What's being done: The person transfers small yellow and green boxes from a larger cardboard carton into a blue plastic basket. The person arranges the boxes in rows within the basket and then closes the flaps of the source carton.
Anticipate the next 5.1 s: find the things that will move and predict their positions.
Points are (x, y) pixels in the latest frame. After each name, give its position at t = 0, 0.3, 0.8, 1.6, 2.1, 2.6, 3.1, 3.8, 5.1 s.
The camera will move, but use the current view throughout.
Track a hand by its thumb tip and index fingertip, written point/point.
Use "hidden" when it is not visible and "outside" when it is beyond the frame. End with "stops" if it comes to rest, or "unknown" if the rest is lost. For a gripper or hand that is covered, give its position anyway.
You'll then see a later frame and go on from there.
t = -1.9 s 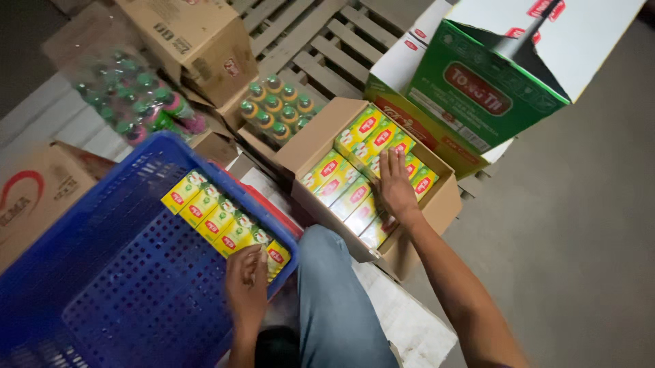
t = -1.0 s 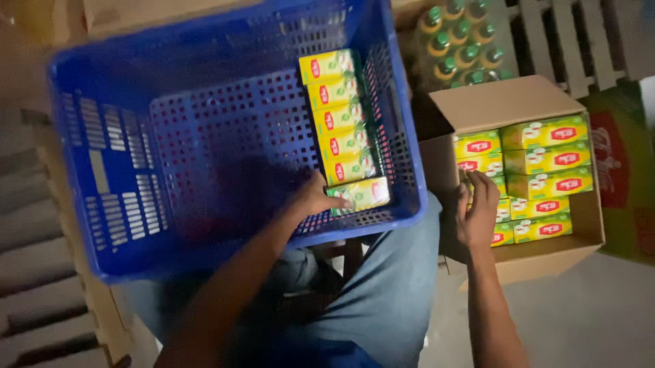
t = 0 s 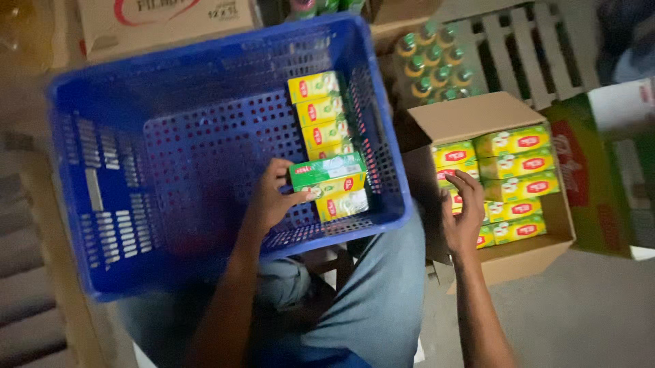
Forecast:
yellow and green tea box: (327, 176) (360, 171) (406, 185) (525, 218) (521, 209) (530, 206) stops
left hand: (312, 193)/(293, 167) (338, 175)/(327, 179) (351, 201)/(352, 183) (362, 213)/(356, 188) (353, 205)/(349, 183) (364, 211)/(353, 183) (367, 214)/(359, 185) (318, 174)/(316, 167) (306, 92)/(301, 85)
right hand: (447, 192)/(448, 176) (404, 206)/(423, 170) (418, 202)/(424, 187) (550, 230)/(540, 212) (543, 214)/(538, 197) (509, 222)/(541, 203) (505, 222)/(517, 199) (476, 205)/(489, 189) (446, 211)/(447, 206)

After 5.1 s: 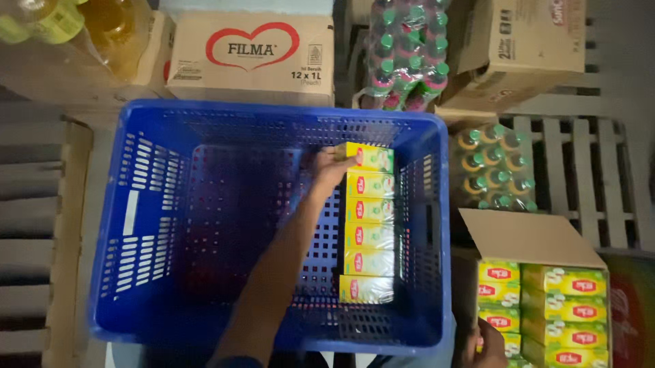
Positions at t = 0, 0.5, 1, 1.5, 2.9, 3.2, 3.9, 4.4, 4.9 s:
yellow and green tea box: (369, 157) (350, 177) (399, 307) (463, 335) outside outside outside outside outside
left hand: (362, 159)/(358, 150) (328, 189)/(319, 159) (368, 316)/(375, 270) (385, 326)/(393, 287) (365, 315)/(372, 287) (363, 311)/(370, 286) (362, 310)/(366, 283) (364, 312)/(367, 284) (351, 294)/(354, 271)
right hand: (475, 327)/(477, 320) (487, 322)/(497, 308) (412, 347)/(444, 302) (459, 366)/(491, 327) outside/(581, 365) (530, 351)/(575, 353) (519, 337)/(569, 355) (523, 334)/(570, 344) (527, 345)/(569, 343)

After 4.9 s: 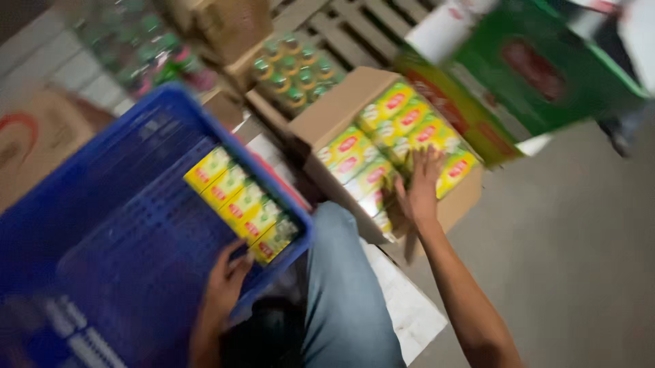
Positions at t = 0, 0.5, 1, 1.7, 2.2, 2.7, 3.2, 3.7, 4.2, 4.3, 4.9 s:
yellow and green tea box: (208, 170) (208, 170) (207, 167) (178, 186) (249, 242) (322, 211) (344, 155) (344, 147) stops
left hand: (249, 258)/(245, 240) (218, 195)/(206, 195) (213, 168)/(187, 173) (189, 200)/(167, 185) (248, 262)/(228, 225) (295, 249)/(276, 218) (286, 248)/(283, 229) (284, 243)/(280, 226) (284, 244)/(282, 226) (286, 244)/(281, 226) (290, 247)/(286, 230)
right hand: (397, 175)/(414, 150) (353, 197)/(350, 179) (357, 192)/(361, 177) (353, 198)/(350, 180) (294, 255)/(282, 195) (341, 227)/(332, 189) (360, 148)/(342, 139) (356, 146)/(343, 138) (353, 142)/(343, 132) (367, 152)/(351, 143) (367, 160)/(344, 140)

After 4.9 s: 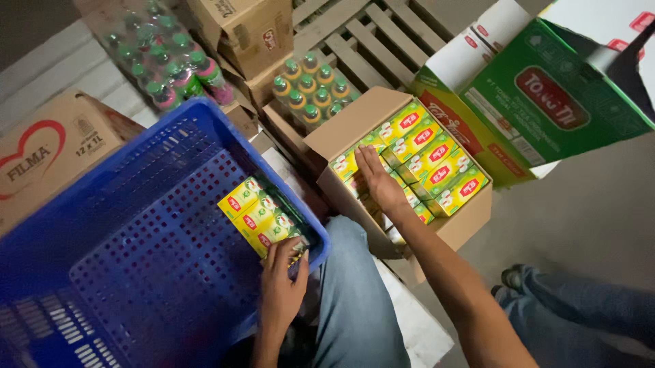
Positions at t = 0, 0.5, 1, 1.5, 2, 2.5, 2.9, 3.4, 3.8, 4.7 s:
yellow and green tea box: (239, 198) (239, 198) (239, 198) (245, 194) (210, 203) (282, 251) (380, 181) (372, 182) stops
left hand: (306, 255)/(302, 238) (239, 229)/(234, 223) (238, 197)/(225, 209) (244, 200)/(236, 200) (209, 228)/(186, 207) (278, 270)/(257, 235) (304, 263)/(281, 232) (301, 256)/(285, 234) (300, 254)/(284, 233) (297, 257)/(286, 238)
right hand: (378, 173)/(356, 153) (372, 197)/(372, 193) (369, 195)/(378, 196) (360, 197)/(369, 186) (341, 191)/(346, 172) (299, 259)/(278, 231) (399, 181)/(385, 163) (377, 175)/(365, 169) (377, 176)/(364, 168) (371, 187)/(366, 167)

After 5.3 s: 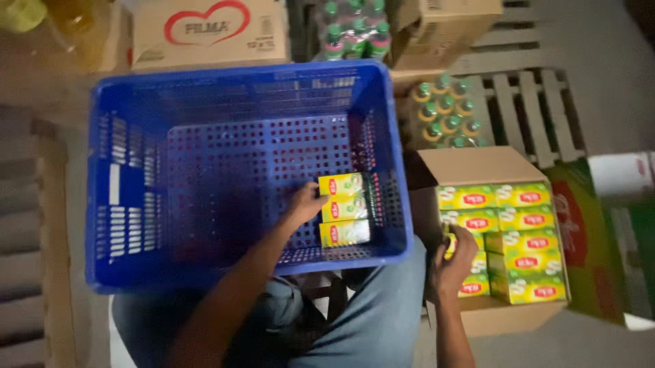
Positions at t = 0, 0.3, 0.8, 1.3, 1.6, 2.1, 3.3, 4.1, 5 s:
yellow and green tea box: (341, 185) (340, 185) (341, 180) (335, 176) (367, 193) (441, 263) (471, 247) (475, 243) (475, 243)
left hand: (328, 196)/(318, 185) (333, 191)/(331, 193) (331, 180)/(320, 164) (319, 187)/(310, 166) (338, 207)/(332, 176) (393, 266)/(415, 233) (363, 245)/(366, 228) (325, 181)/(325, 175) (334, 195)/(325, 183)
right hand: (448, 243)/(452, 226) (445, 240)/(447, 225) (445, 240)/(447, 225) (448, 242)/(452, 227) (441, 237)/(452, 208) (436, 272)/(441, 237) (473, 256)/(485, 231) (483, 268)/(498, 240) (478, 265)/(492, 259)

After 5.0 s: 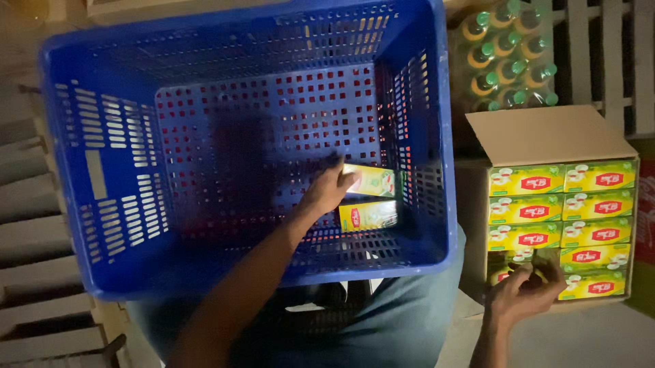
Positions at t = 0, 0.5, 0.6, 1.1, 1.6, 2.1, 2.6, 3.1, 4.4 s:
yellow and green tea box: (368, 181) (367, 180) (372, 180) (437, 274) (486, 304) (548, 290) (526, 283) (515, 266) (522, 264)
left hand: (357, 174)/(345, 156) (352, 188)/(342, 165) (354, 194)/(344, 162) (380, 265)/(395, 232) (433, 300)/(459, 269) (394, 274)/(402, 245) (392, 268)/(395, 236) (394, 265)/(394, 235) (367, 233)/(360, 218)
right hand: (531, 268)/(550, 261) (530, 266)/(538, 254) (526, 255)/(531, 247) (462, 304)/(501, 261) (468, 296)/(493, 260) (567, 292)/(571, 272) (541, 281)/(539, 261) (529, 264)/(538, 260) (529, 275)/(524, 265)

